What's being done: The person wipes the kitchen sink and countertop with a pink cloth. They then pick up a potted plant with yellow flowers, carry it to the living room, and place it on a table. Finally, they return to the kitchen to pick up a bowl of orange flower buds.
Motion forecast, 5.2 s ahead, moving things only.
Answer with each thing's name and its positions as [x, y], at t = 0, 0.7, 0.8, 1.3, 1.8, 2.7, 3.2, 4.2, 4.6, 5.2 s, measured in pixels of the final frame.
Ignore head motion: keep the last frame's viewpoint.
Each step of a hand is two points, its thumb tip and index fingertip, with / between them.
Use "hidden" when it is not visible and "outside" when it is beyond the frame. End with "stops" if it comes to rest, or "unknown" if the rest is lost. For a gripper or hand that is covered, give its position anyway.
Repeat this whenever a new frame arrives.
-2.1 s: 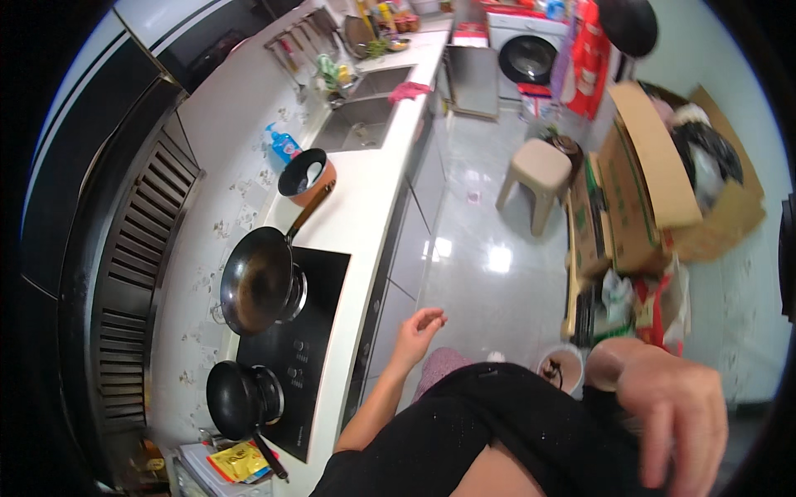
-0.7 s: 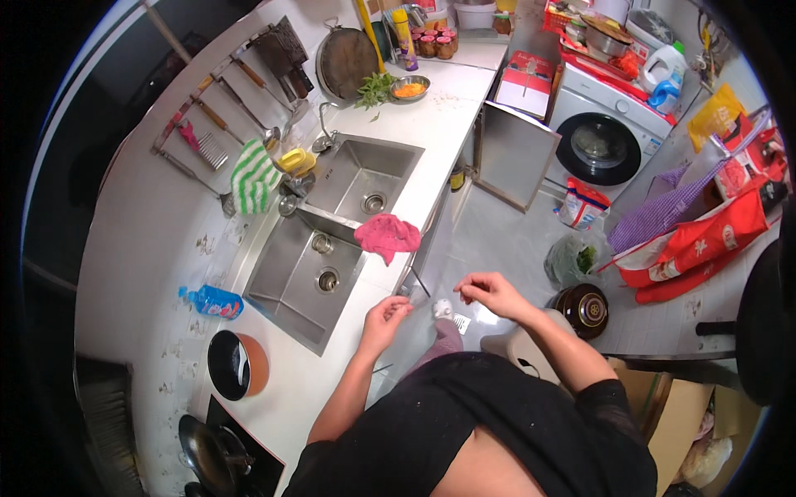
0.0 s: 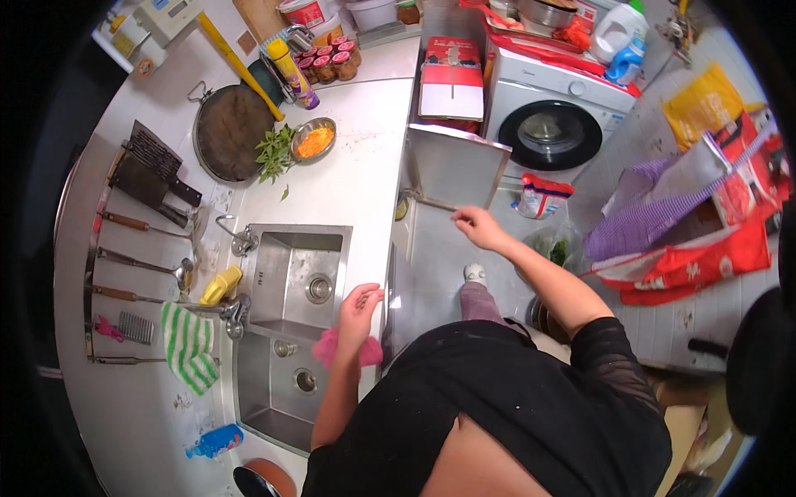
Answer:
grey cabinet door: [455, 168] [450, 177] [449, 181] [420, 214] [418, 216] [416, 220] [408, 222] hidden hidden hidden
bunch of green leafy sprigs: [275, 152] [275, 152] [275, 152] [275, 152] [275, 152] [275, 152] [275, 152] [274, 154] [274, 166] [262, 199]
left hand: [376, 294]/[378, 287] [416, 202]/[415, 197] [413, 203]/[412, 198] [386, 217]/[387, 214] [363, 247]/[363, 244] [359, 229]/[360, 226] [382, 164]/[381, 163] [334, 163]/[324, 166] [288, 159]/[262, 186] [262, 194]/[257, 200]
right hand: [458, 224]/[455, 220] [478, 159]/[487, 154] [477, 164]/[485, 162] [428, 217]/[423, 219] [408, 222]/[398, 218] [414, 215]/[410, 217] [395, 162]/[398, 166] [288, 158]/[280, 138] [283, 161]/[274, 162] [262, 163]/[254, 164]

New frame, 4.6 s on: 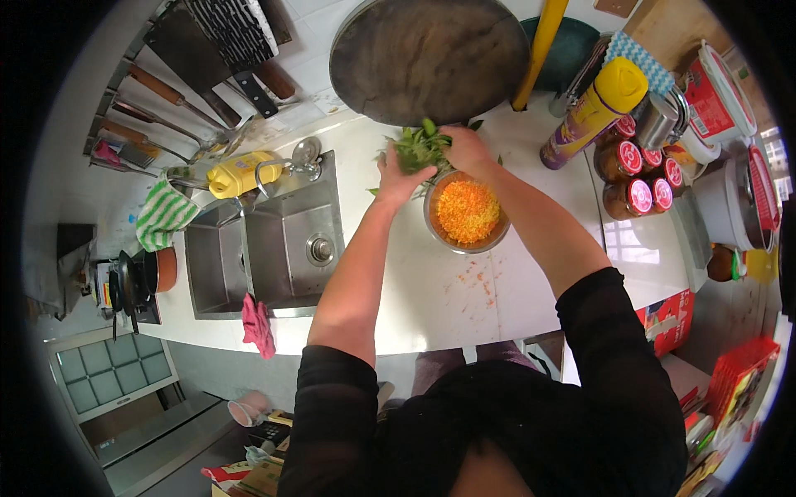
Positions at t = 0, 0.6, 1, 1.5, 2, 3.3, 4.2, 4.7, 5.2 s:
bunch of green leafy sprigs: [422, 147] [353, 168] [331, 192] [322, 208] [352, 200] [332, 239] [329, 224] [346, 252] [337, 256]
left hand: [433, 171]/[387, 142] [359, 167]/[352, 159] [326, 192]/[319, 187] [320, 211]/[317, 208] [335, 203]/[359, 190] [335, 235]/[337, 227] [330, 220]/[335, 210] [350, 248]/[356, 239] [340, 252]/[346, 244]
right hand: [442, 150]/[440, 132] [388, 156]/[380, 142] [508, 169]/[497, 166] [485, 134]/[482, 131] [391, 213]/[383, 205] [376, 197]/[375, 197] [422, 179]/[413, 176] [418, 151]/[415, 142] [395, 159]/[386, 150]

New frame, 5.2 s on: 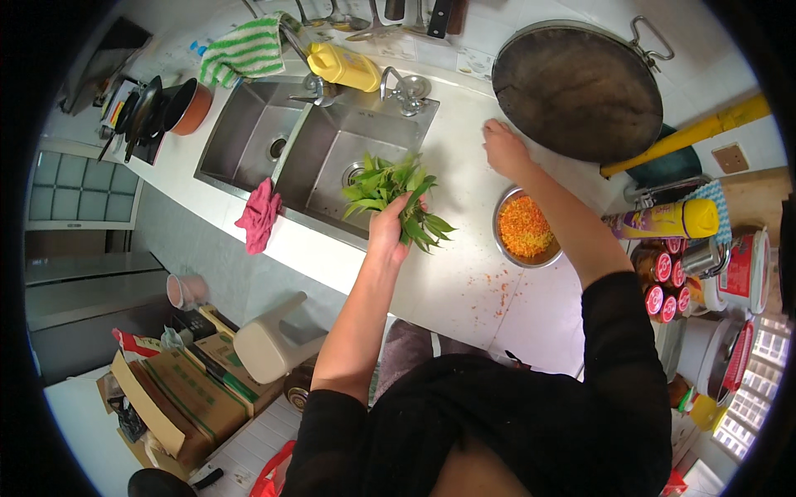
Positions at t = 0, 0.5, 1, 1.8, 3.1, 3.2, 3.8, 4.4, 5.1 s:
bunch of green leafy sprigs: [396, 196] [413, 184] [428, 182] [316, 324] [374, 395] [374, 394] [381, 391] stops
left hand: [405, 194]/[413, 190] [426, 193]/[437, 188] [441, 207]/[452, 203] [300, 362]/[303, 352] [361, 406]/[355, 412] [362, 404]/[355, 410] [381, 395]/[378, 398] [383, 406]/[379, 406] [352, 448]/[348, 438]
right hand: [491, 146]/[486, 134] [457, 236]/[444, 212] [495, 242]/[481, 231] [336, 330]/[323, 327] [349, 396]/[347, 398] [349, 394]/[348, 396] [345, 396]/[343, 398] [359, 420]/[356, 420] [363, 424]/[356, 435]

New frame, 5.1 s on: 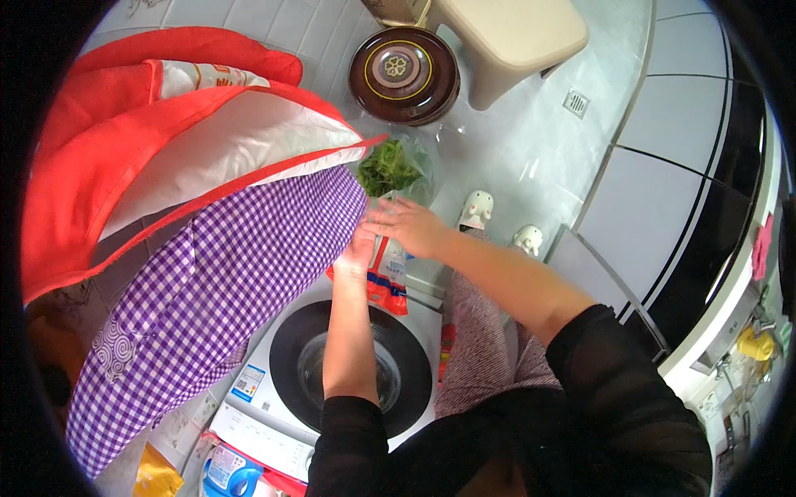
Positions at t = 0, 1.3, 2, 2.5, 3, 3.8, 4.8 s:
metal bowl of orange flower buds: [639, 433] [639, 433] [639, 433] [639, 433] [637, 426] [635, 444] [626, 453]
left hand: [329, 213]/[346, 194] [653, 280]/[648, 292] [634, 437]/[630, 440] [623, 427]/[619, 424] [632, 411]/[627, 405] [634, 427]/[635, 415] [625, 435]/[626, 425]
right hand: [400, 234]/[368, 221] [675, 356]/[687, 340] [592, 449]/[592, 450] [580, 443]/[580, 444] [613, 449]/[615, 449] [593, 440]/[594, 440] [596, 440]/[595, 441]

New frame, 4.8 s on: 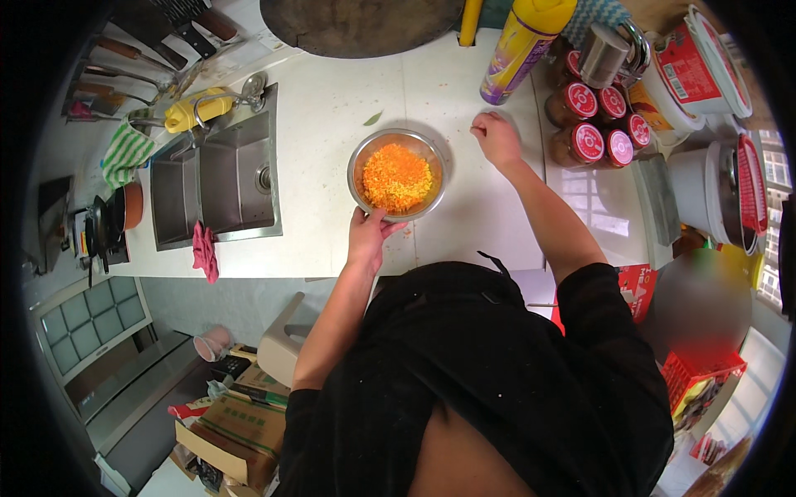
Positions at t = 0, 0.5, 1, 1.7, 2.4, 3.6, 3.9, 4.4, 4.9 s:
metal bowl of orange flower buds: [397, 174] [404, 173] [402, 176] [389, 183] [384, 181] [372, 189] stops
left hand: [382, 207]/[381, 202] [388, 205]/[387, 200] [386, 210]/[383, 204] [377, 216]/[374, 209] [372, 214]/[372, 210] [363, 224]/[360, 217] stops
right hand: [476, 129]/[478, 128] [439, 152]/[436, 148] [477, 138]/[477, 135] [463, 131]/[465, 129] [452, 140]/[452, 138] [453, 161]/[453, 160] [428, 164]/[426, 163] [452, 161]/[453, 158] [408, 174]/[401, 172]

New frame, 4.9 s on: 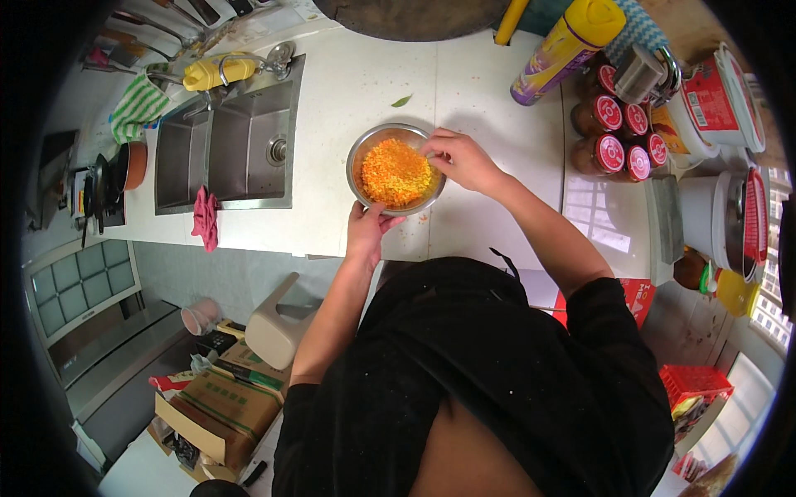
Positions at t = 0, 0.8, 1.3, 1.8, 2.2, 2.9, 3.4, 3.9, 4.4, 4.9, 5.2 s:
metal bowl of orange flower buds: [396, 169] [389, 171] [385, 173] [385, 175] [382, 178] [382, 170] stops
left hand: [381, 202]/[378, 195] [376, 205]/[372, 199] [373, 207]/[370, 201] [372, 209]/[370, 202] [369, 211]/[366, 204] [369, 205]/[366, 197] stops
right hand: [434, 159]/[427, 156] [451, 132]/[449, 128] [459, 150]/[461, 147] [427, 155]/[423, 151] [445, 155]/[445, 154] [477, 84]/[479, 79] [481, 78]/[483, 77] [461, 80]/[462, 79] [469, 89]/[469, 88] [468, 83]/[470, 83] [427, 122]/[422, 117]

